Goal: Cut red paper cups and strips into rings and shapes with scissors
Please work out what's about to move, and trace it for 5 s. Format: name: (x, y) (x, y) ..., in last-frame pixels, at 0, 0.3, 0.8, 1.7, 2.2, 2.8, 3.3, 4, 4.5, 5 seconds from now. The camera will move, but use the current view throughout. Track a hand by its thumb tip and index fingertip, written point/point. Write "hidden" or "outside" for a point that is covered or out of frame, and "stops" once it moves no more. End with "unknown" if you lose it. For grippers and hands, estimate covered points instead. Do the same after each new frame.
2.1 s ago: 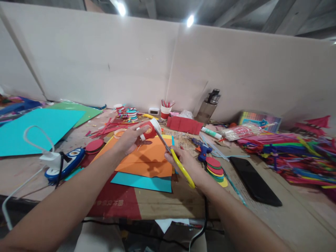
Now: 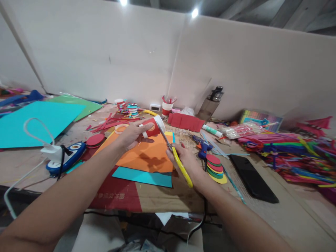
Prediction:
left hand: (154, 124)/(156, 119) (152, 122)/(155, 124) (153, 123)/(156, 125) (154, 122)/(155, 122) (156, 124)/(157, 123) (154, 123)/(156, 127) stops

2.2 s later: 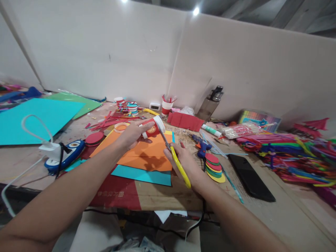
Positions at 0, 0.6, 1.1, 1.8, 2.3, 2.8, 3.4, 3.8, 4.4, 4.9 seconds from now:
left hand: (156, 123)/(157, 122) (154, 122)/(156, 126) (156, 124)/(157, 127) (157, 126)/(156, 129) (154, 123)/(155, 127) (155, 124)/(156, 127) (155, 123)/(156, 127) (154, 125)/(156, 131) (151, 138)/(156, 128) (159, 138)/(158, 136)
right hand: (164, 151)/(170, 156) (163, 150)/(169, 156) (163, 150)/(170, 156) (163, 149)/(171, 156) (162, 151)/(170, 157) (163, 152)/(168, 157) (163, 152)/(170, 156) (165, 151)/(168, 156) (172, 160)/(162, 146) (166, 154)/(169, 156)

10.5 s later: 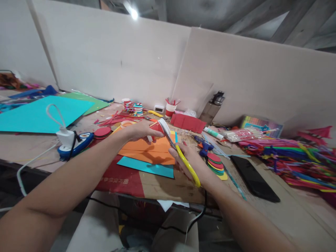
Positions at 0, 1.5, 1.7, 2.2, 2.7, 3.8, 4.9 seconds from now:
left hand: (164, 136)/(164, 133) (164, 142)/(162, 136) (163, 138)/(163, 135) (164, 142)/(162, 139) stops

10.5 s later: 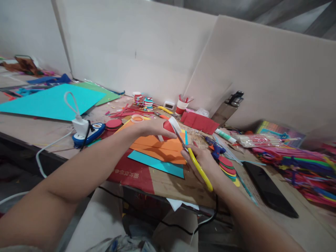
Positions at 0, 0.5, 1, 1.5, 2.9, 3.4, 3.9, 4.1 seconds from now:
left hand: (178, 138)/(175, 135) (178, 140)/(176, 135) (179, 134)/(175, 126) (180, 135)/(175, 127) (180, 133)/(177, 127) (181, 133)/(177, 126) (181, 134)/(178, 121) (180, 134)/(177, 122)

